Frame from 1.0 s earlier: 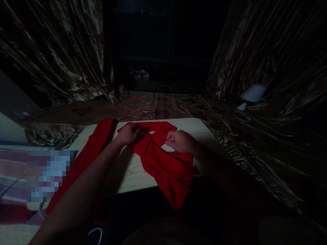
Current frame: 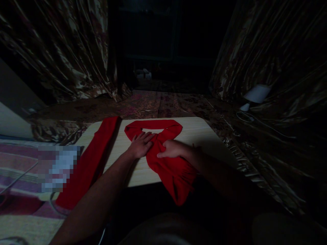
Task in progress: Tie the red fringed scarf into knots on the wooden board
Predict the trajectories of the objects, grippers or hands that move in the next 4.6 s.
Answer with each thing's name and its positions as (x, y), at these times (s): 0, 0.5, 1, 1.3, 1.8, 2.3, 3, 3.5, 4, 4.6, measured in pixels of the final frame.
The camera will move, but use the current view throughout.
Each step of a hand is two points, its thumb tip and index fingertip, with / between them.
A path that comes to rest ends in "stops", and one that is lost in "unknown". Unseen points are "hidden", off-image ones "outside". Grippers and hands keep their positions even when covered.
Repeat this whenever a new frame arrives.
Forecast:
left hand: (153, 142)/(154, 134) (155, 138)/(155, 131) (154, 137)/(154, 130) (151, 136)/(154, 130) (152, 137)/(154, 131) (145, 140)/(146, 141) (176, 203)/(176, 196) outside (104, 194)/(130, 180) (141, 170)/(135, 156)
right hand: (159, 157)/(164, 153) (178, 151)/(170, 145) (167, 172)/(163, 162) (161, 174)/(157, 164) (166, 198)/(157, 188) (173, 167)/(161, 149) (168, 156)/(160, 157) (171, 156)/(165, 157) (169, 157)/(164, 154) (179, 159)/(177, 161)

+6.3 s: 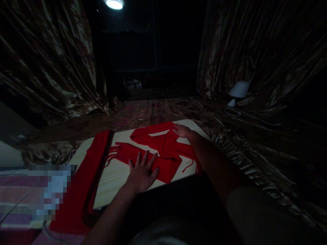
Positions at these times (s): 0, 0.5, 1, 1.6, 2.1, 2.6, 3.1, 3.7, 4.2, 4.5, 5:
left hand: (158, 168)/(156, 154) (158, 173)/(156, 158) (139, 177)/(135, 164) unknown
right hand: (173, 131)/(173, 126) (189, 150)/(187, 143) (201, 143)/(198, 143) (198, 145)/(197, 146) (198, 145)/(197, 147) (195, 156)/(194, 158) (202, 153)/(201, 154) (172, 148)/(168, 138) (176, 155)/(173, 145) (183, 154)/(179, 154) (172, 153)/(166, 145)

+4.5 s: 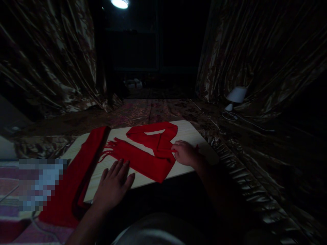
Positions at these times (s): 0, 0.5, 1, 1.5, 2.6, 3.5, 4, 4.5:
left hand: (131, 174)/(128, 162) (131, 175)/(128, 162) (131, 175)/(128, 162) (131, 174)/(129, 162) (137, 124)/(134, 124) (139, 125)/(135, 126) (138, 128)/(135, 129) (141, 132)/(139, 125)
right hand: (177, 153)/(172, 153) (166, 151)/(161, 144) (171, 134)/(168, 133) (170, 127)/(167, 126) unknown

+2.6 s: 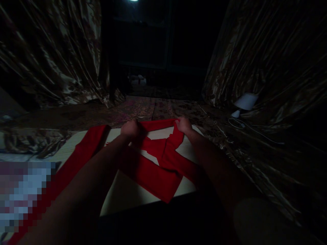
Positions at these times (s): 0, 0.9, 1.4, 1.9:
left hand: (140, 126)/(137, 125) (142, 127)/(138, 127) (141, 130)/(138, 131) (145, 135)/(142, 127)

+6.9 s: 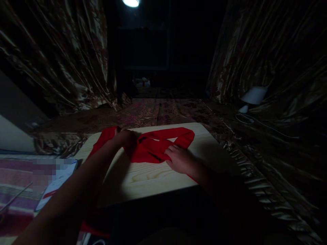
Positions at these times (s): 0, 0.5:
left hand: (137, 140)/(135, 139) (164, 167)/(165, 165)
right hand: (167, 160)/(166, 156) (166, 151)/(165, 148)

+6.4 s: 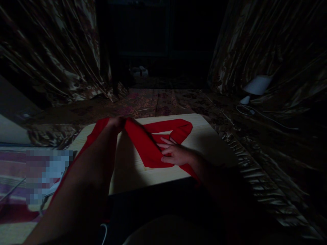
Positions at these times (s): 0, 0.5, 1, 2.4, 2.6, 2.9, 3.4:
right hand: (161, 161)/(162, 162) (162, 162)/(163, 163) (161, 162)/(163, 162) (177, 158)/(174, 146) (168, 157)/(164, 144) (157, 135)/(152, 132) (152, 134)/(146, 133)

